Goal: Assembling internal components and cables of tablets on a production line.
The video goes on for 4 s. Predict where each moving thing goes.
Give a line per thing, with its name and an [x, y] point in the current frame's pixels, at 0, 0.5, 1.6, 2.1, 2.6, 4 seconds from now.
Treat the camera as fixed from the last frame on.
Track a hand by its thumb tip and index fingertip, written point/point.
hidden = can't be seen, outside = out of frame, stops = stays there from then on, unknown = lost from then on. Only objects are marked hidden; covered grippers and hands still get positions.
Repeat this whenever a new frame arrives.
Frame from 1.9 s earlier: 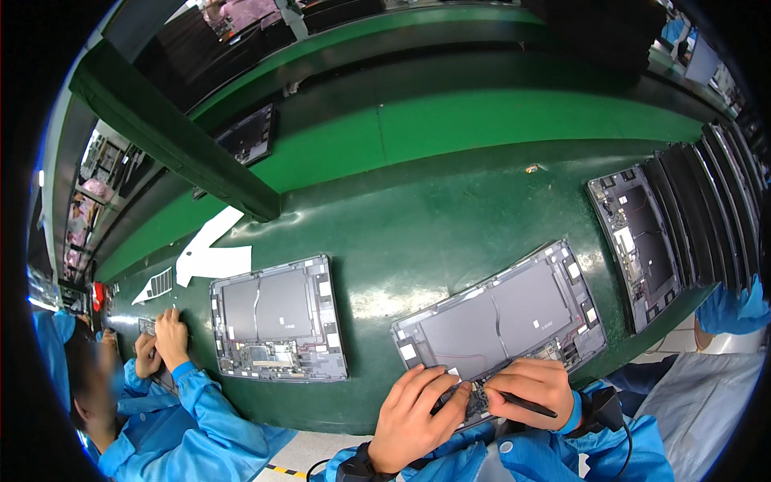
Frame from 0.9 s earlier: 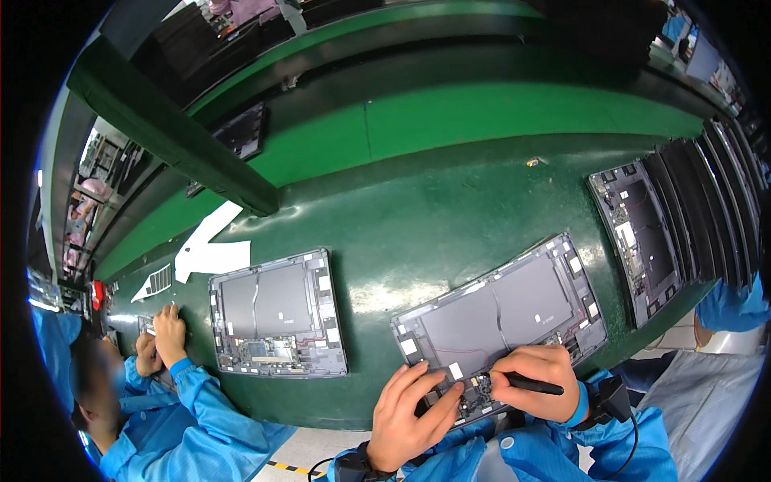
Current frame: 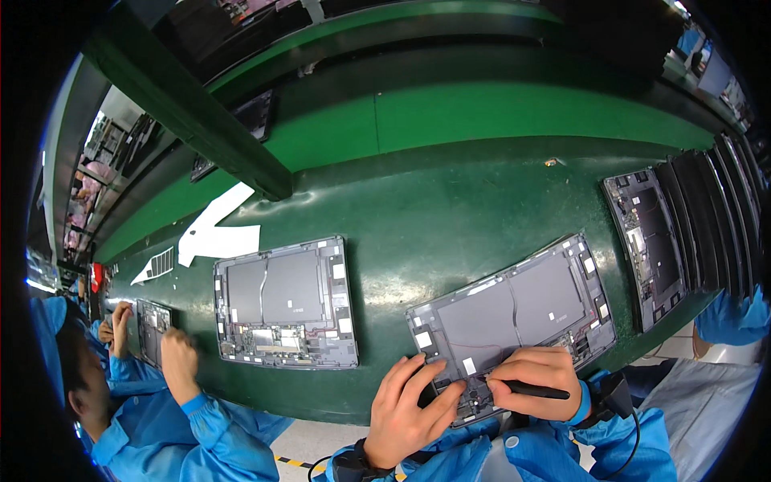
black tweezers: [529, 389] [528, 382] [542, 375] [538, 386] [537, 389] [523, 374]
left hand: [445, 400]/[458, 387] [448, 401]/[462, 388] [445, 401]/[460, 389] [445, 403]/[461, 387] [432, 406]/[444, 393] [416, 387]/[426, 366]
right hand: [493, 390]/[492, 376] [494, 388]/[495, 376] [510, 382]/[510, 371] [508, 385]/[513, 372] [500, 389]/[503, 378] [483, 377]/[483, 367]

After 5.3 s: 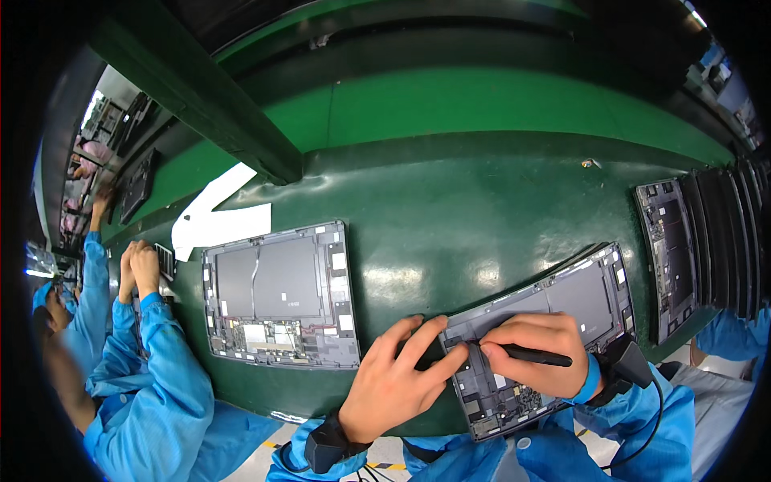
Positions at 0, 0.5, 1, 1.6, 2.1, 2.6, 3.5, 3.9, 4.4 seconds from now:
black tweezers: [526, 353] [528, 354] [528, 363] [520, 380] [514, 393] [518, 382] [560, 358] [544, 349] [535, 353]
left hand: [438, 373]/[462, 348] [425, 369]/[454, 345] [426, 368]/[456, 344] [439, 373]/[466, 353] [436, 370]/[463, 352] [438, 367]/[463, 350] [420, 363]/[463, 350] [428, 372]/[458, 349] [431, 370]/[461, 352]
right hand: [488, 356]/[487, 341] [488, 358]/[484, 344] [490, 359]/[488, 348] [505, 361]/[498, 334] [506, 365]/[490, 342] [508, 357]/[502, 329] [520, 364]/[497, 334] [496, 356]/[493, 340] [493, 355]/[493, 342]

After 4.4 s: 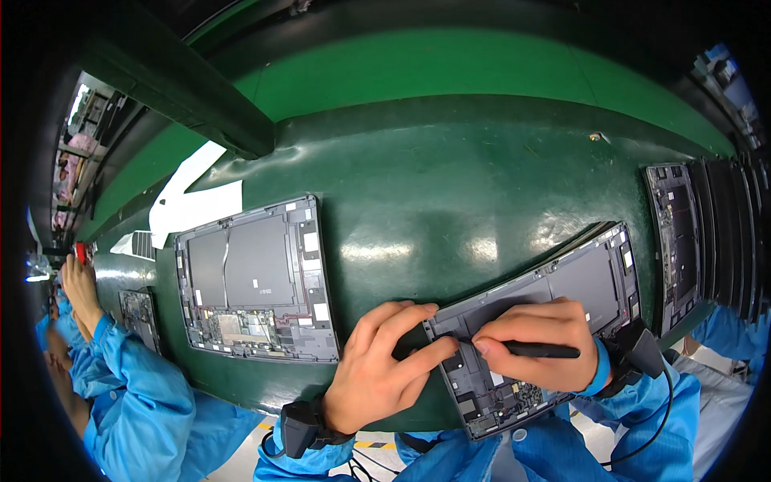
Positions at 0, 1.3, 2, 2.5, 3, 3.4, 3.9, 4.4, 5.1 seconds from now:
black tweezers: [532, 349] [518, 395] [524, 404] [531, 404] [547, 388] [540, 383] [550, 386] [547, 387] [534, 421]
left hand: [417, 362]/[449, 343] [415, 359]/[452, 341] [415, 359]/[450, 342] [409, 359]/[449, 342] [427, 391]/[470, 370] [428, 393]/[468, 372] [442, 389]/[468, 371] stops
right hand: [484, 349]/[484, 336] [482, 363]/[491, 353] [489, 383]/[498, 372] [497, 390]/[505, 381] [514, 380]/[517, 375] [501, 385]/[509, 382] [509, 385]/[515, 381] [507, 388]/[509, 380] [501, 402]/[508, 397]

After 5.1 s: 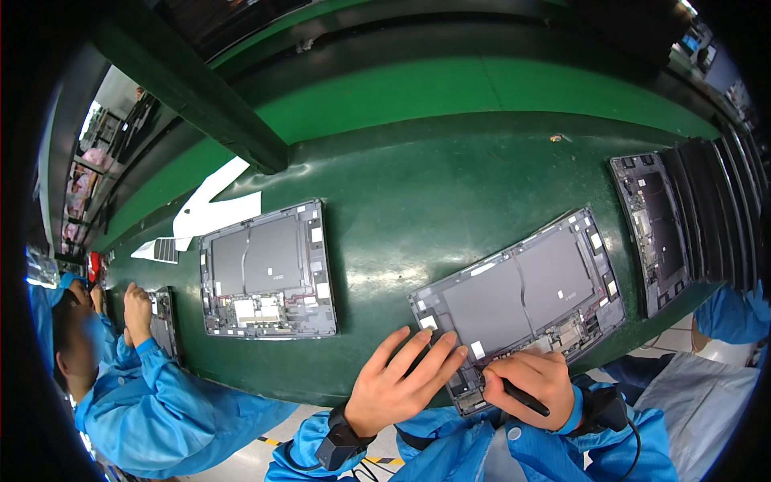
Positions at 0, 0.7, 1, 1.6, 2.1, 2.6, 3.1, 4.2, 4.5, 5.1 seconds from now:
black tweezers: [519, 394] [531, 375] [550, 365] [554, 362] [538, 393] [541, 391] [527, 381] [548, 376] [586, 358] hidden
open gray tablet chassis: [522, 306] [522, 306] [522, 306] [522, 306] [522, 306] [522, 306] [522, 306] [522, 306] [522, 306] [364, 305]
left hand: [438, 368]/[459, 349] [431, 371]/[462, 369] [432, 376]/[462, 369] [435, 382]/[468, 371] [435, 383]/[466, 370] [437, 382]/[469, 367] [433, 381]/[466, 371] [429, 382]/[466, 369] [427, 387]/[462, 371] [259, 340]/[228, 299]
right hand: [486, 378]/[491, 370] [493, 370]/[497, 365] [511, 361]/[515, 356] [521, 357]/[523, 350] [513, 368]/[519, 358] [514, 368]/[521, 358] [495, 377]/[497, 367] [518, 363]/[523, 355] [556, 344]/[556, 324] [499, 306]/[493, 283]

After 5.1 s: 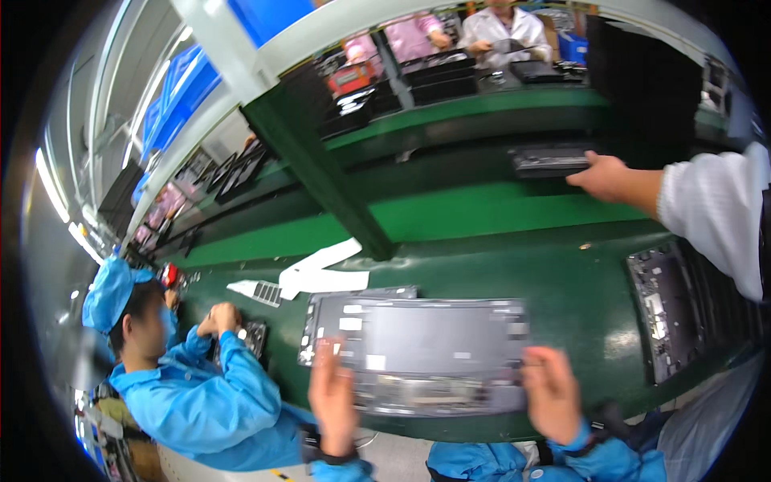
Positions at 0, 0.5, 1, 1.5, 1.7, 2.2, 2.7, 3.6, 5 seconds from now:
black tweezers: hidden hidden [655, 393] [662, 394] [634, 385] [637, 375] [651, 417] [553, 427] [553, 412]
open gray tablet chassis: [434, 357] [358, 321] stops
open gray tablet chassis: [666, 311] [666, 311] [659, 308] [606, 339] [551, 369] stops
left hand: [348, 373]/[329, 341] [296, 334]/[282, 313] [623, 271]/[612, 243] [549, 329]/[538, 319] [489, 415]/[474, 394] [519, 392]/[524, 382] [506, 400]/[510, 386] [510, 413]/[516, 402] [484, 428]/[505, 415]
right hand: [527, 368]/[525, 353] [493, 376]/[501, 347] [648, 379]/[672, 369] [648, 388]/[667, 370] [620, 383]/[628, 366] [628, 369]/[628, 357] [627, 401]/[628, 375] [532, 426]/[537, 413] [531, 421]/[530, 407]

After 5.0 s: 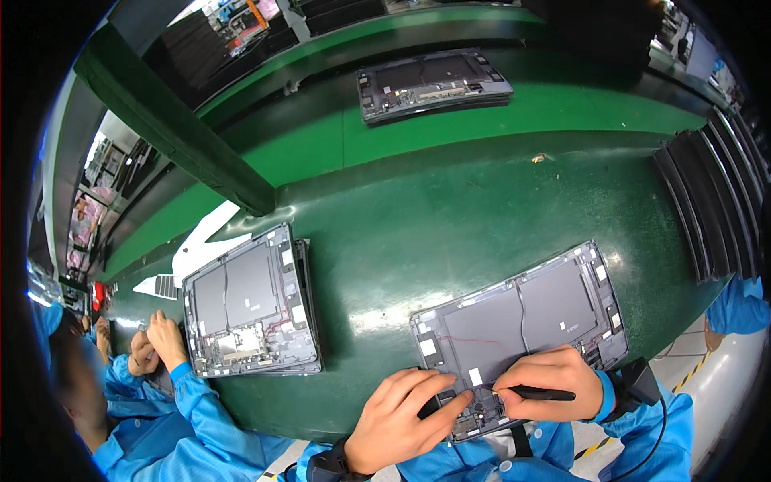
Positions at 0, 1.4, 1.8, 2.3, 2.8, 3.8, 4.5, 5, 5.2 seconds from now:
black tweezers: [535, 393] [518, 394] [512, 403] [518, 389] [578, 367] [493, 328] [492, 332] stops
left hand: [445, 415]/[469, 398] [440, 421]/[455, 409] [440, 421]/[454, 408] [440, 419]/[456, 407] [451, 419]/[468, 397] [427, 375]/[434, 351] [413, 378]/[431, 355] stops
right hand: [506, 407]/[502, 390] [484, 407]/[479, 397] [482, 414]/[477, 402] [488, 402]/[492, 394] [543, 378]/[542, 372] [456, 347]/[454, 335] [457, 347]/[455, 338] [457, 351]/[456, 338] [458, 354]/[458, 342]

